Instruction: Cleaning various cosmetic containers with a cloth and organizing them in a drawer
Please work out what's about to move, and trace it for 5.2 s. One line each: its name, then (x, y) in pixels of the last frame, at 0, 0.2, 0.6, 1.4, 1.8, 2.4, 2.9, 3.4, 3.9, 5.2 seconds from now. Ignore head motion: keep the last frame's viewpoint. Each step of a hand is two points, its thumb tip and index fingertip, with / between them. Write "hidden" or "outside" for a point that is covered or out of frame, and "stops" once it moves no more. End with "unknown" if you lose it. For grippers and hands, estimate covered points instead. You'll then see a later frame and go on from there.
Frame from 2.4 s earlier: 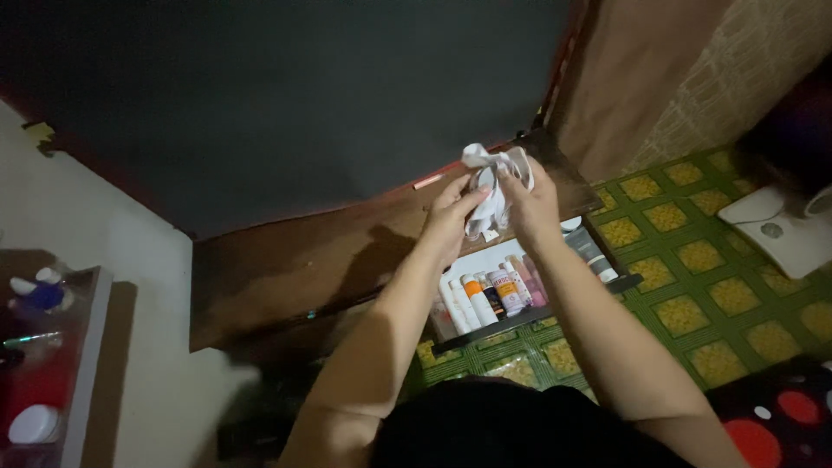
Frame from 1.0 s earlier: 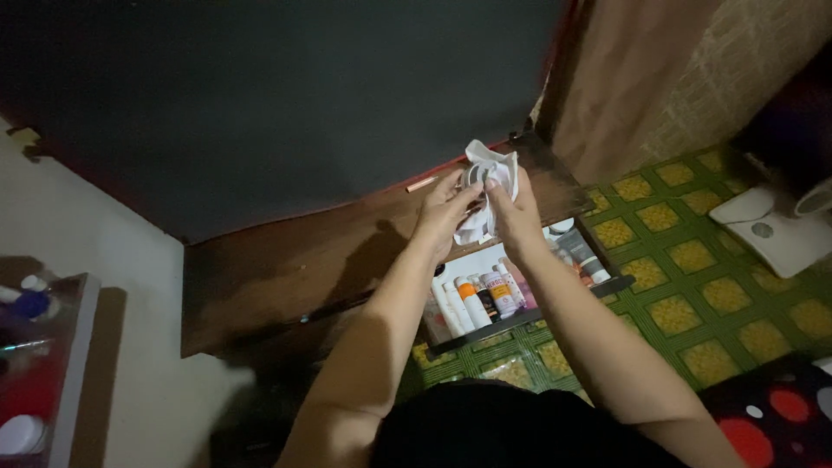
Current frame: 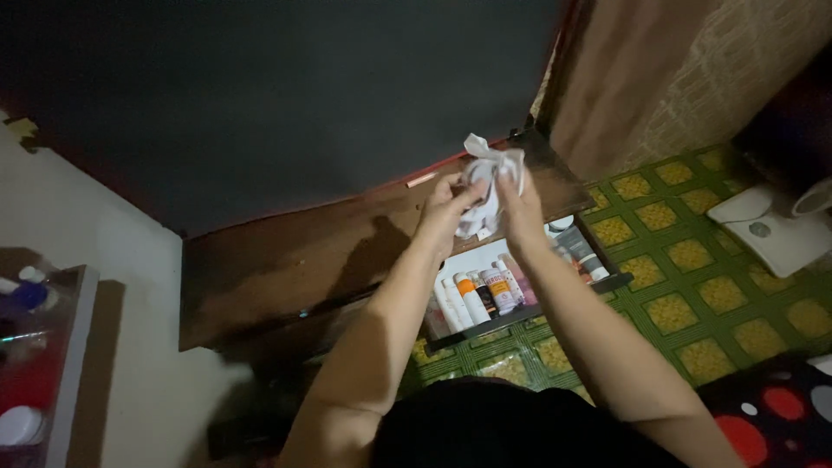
white cloth: (491, 190) (501, 192) (490, 186) (493, 191) (495, 194) (497, 195) (493, 196) (502, 197) (500, 209) (501, 197)
small white jar with gray lid: (482, 175) (486, 175) (478, 174) (483, 175) (483, 182) (483, 194) (473, 180) (484, 189) (470, 172) (479, 186)
left hand: (482, 182)/(474, 177) (486, 181)/(477, 161) (475, 176)/(481, 173) (484, 180)/(485, 176) (485, 184)/(488, 186) (487, 190)/(489, 196) (466, 179)/(470, 178) (477, 191)/(484, 181) (458, 172)/(466, 159) (481, 185)/(480, 175)
right hand: (504, 173)/(497, 161) (514, 175)/(504, 162) (492, 189)/(500, 156) (503, 191)/(504, 159) (508, 180)/(503, 158) (509, 177)/(502, 166) (498, 201)/(497, 175) (515, 180)/(501, 175) (510, 194)/(497, 181) (517, 178)/(502, 166)

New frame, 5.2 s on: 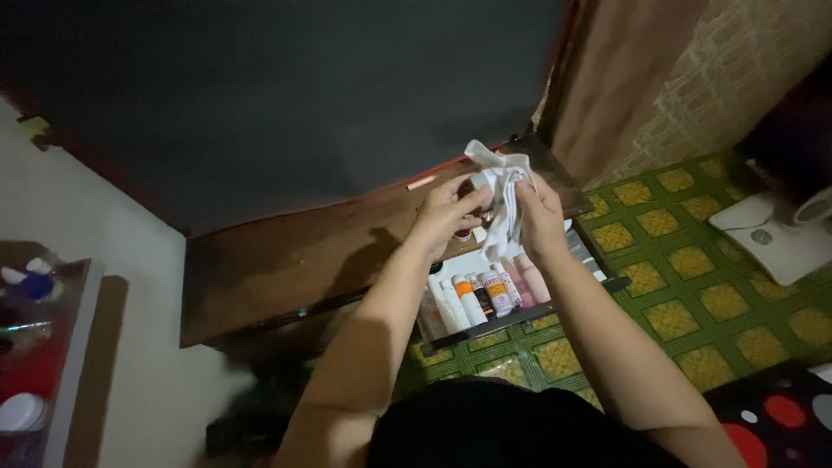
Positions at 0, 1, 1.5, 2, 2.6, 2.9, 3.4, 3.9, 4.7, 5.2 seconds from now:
left hand: (485, 189)/(483, 179) (496, 203)/(475, 177) (479, 181)/(488, 185) (485, 182)/(479, 184) (486, 177)/(489, 170) (489, 186)/(487, 187) (496, 192)/(495, 199) (482, 174)/(489, 177) (475, 176)/(482, 177) (486, 188)/(491, 183)
right hand: (521, 183)/(506, 171) (509, 166)/(498, 161) (503, 180)/(501, 159) (516, 175)/(505, 165) (518, 177)/(513, 170) (517, 164)/(509, 160) (518, 171)/(512, 168) (507, 179)/(502, 161) (503, 179)/(501, 160) (521, 168)/(506, 163)

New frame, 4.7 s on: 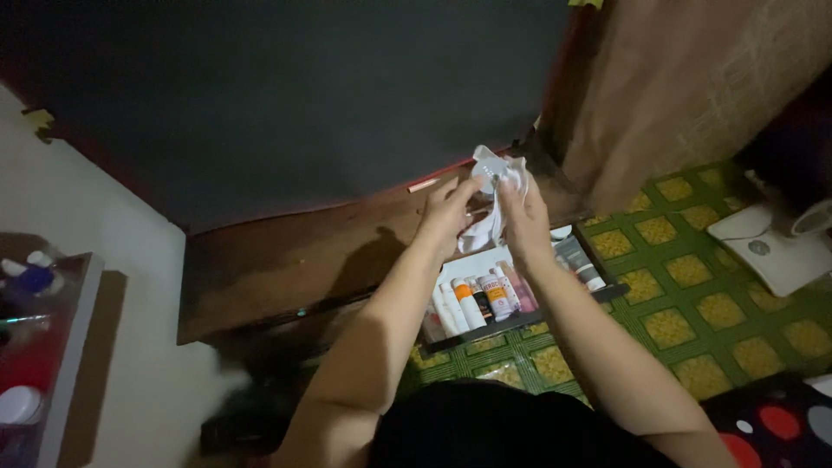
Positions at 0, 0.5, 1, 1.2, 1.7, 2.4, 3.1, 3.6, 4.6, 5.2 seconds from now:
white cloth: (497, 199) (507, 205) (509, 205) (517, 204) (514, 207) (514, 198) (515, 197) (516, 208) (517, 209) (521, 212)
small white jar with gray lid: (486, 178) (495, 190) (504, 192) (510, 187) (503, 195) (497, 195) (498, 196) (501, 192) (500, 192) (503, 200)
left hand: (479, 180)/(485, 181) (489, 192)/(494, 187) (495, 191)/(496, 191) (501, 230)/(509, 173) (499, 217)/(499, 175) (497, 213)/(494, 174) (497, 215)/(493, 177) (500, 215)/(493, 175) (503, 207)/(492, 171) (501, 210)/(502, 175)
right hand: (508, 183)/(505, 164) (525, 173)/(510, 167) (538, 167)/(519, 164) (543, 159)/(520, 165) (529, 169)/(516, 165) (518, 175)/(512, 173) (519, 173)/(514, 172) (534, 169)/(521, 166) (534, 175)/(517, 170) (523, 177)/(524, 165)

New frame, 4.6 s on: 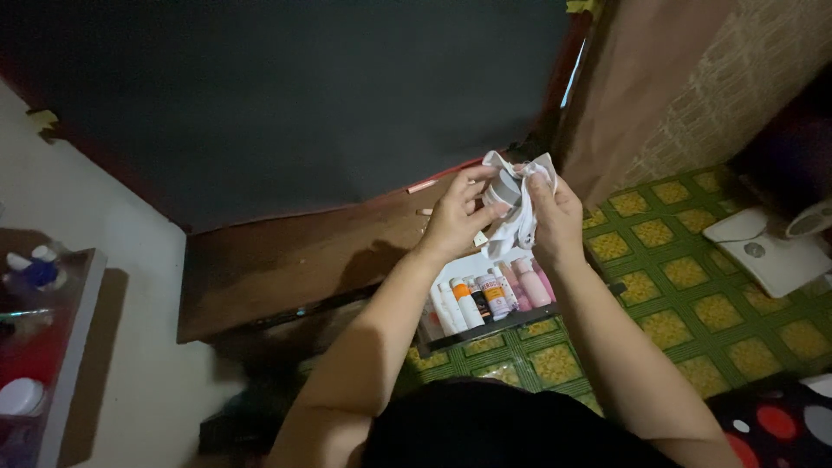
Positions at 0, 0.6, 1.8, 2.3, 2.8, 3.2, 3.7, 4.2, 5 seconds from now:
white cloth: (519, 211) (523, 213) (511, 209) (511, 207) (511, 211) (513, 211) (507, 221) (507, 231) (507, 241)
small white jar with gray lid: (502, 194) (505, 202) (496, 185) (497, 185) (493, 187) (488, 192) (487, 197) (487, 200) (488, 209)
left hand: (504, 208)/(494, 172) (503, 211)/(504, 177) (494, 201)/(494, 172) (493, 199)/(485, 168) (490, 200)/(483, 173) (497, 207)/(487, 171) (495, 221)/(488, 179) (483, 216)/(475, 185) (480, 218)/(477, 193)
right hand: (536, 177)/(519, 171) (525, 178)/(525, 167) (527, 175)/(516, 164) (524, 187)/(521, 167) (522, 181)/(517, 174) (517, 185)/(510, 174) (500, 193)/(500, 181) (507, 206)/(505, 199) (512, 211)/(504, 203)

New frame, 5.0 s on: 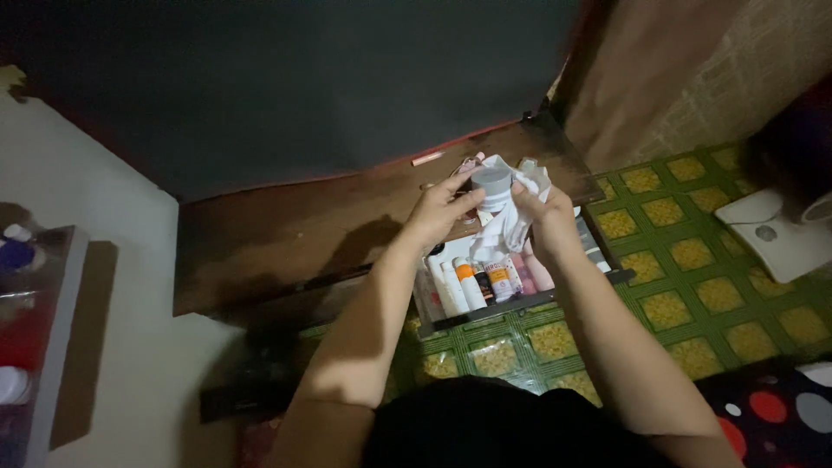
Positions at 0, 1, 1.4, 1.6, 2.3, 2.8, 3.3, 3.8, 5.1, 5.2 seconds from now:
white cloth: (510, 218) (503, 185) (516, 198) (516, 198) (522, 198) (514, 202) (516, 201) (523, 187) (519, 191) (509, 180)
small white jar with gray lid: (491, 185) (480, 178) (491, 169) (486, 164) (496, 169) (494, 163) (495, 165) (495, 171) (505, 174) (491, 172)
left hand: (483, 194)/(480, 168) (485, 199)/(478, 155) (493, 188)/(473, 144) (487, 180)/(478, 140) (485, 175)/(485, 149) (484, 164)/(481, 143) (481, 166)/(486, 148) (486, 170)/(485, 166) (505, 186)/(495, 151) (498, 185)/(492, 153)
right hand: (516, 187)/(509, 179) (517, 206)/(497, 175) (521, 201)/(516, 158) (522, 206)/(516, 160) (520, 206)/(518, 161) (514, 206)/(517, 154) (514, 204)/(515, 152) (529, 191)/(538, 161) (534, 176)/(524, 163) (527, 190)/(514, 165)

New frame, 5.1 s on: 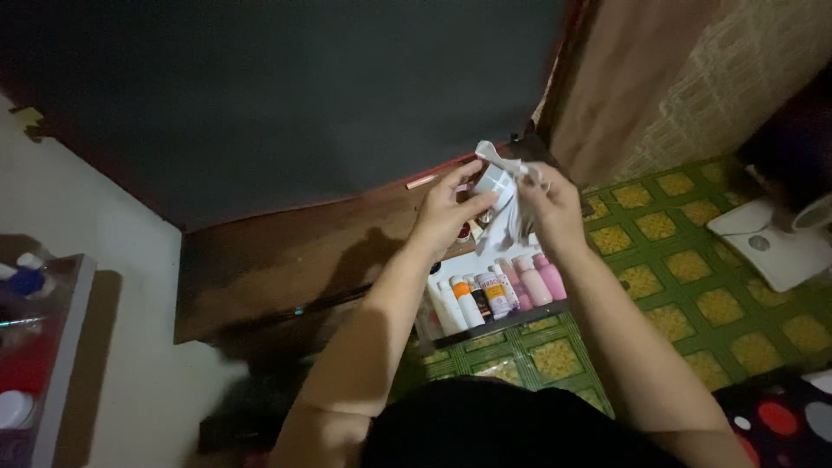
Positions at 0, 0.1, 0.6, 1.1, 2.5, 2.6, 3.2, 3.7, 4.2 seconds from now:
white cloth: (508, 202) (497, 191) (502, 201) (506, 210) (488, 260) (483, 266) (466, 292) (451, 314) (456, 312)
small white jar with gray lid: (494, 186) (480, 185) (486, 183) (493, 185) (482, 218) (478, 227) (457, 264) (445, 280) (442, 280)
left hand: (494, 198)/(483, 164) (488, 197)/(481, 166) (497, 199)/(477, 166) (499, 211)/(487, 163) (469, 234)/(464, 216) (469, 245)/(460, 227) (449, 288)/(443, 265) (437, 304)/(432, 284) (441, 301)/(428, 273)
right hand: (522, 187)/(511, 175) (514, 200)/(501, 177) (510, 191)/(505, 168) (520, 188)/(511, 168) (496, 227)/(495, 214) (489, 237)/(492, 223) (467, 271)/(469, 258) (454, 289)/(455, 279) (454, 285)/(454, 276)

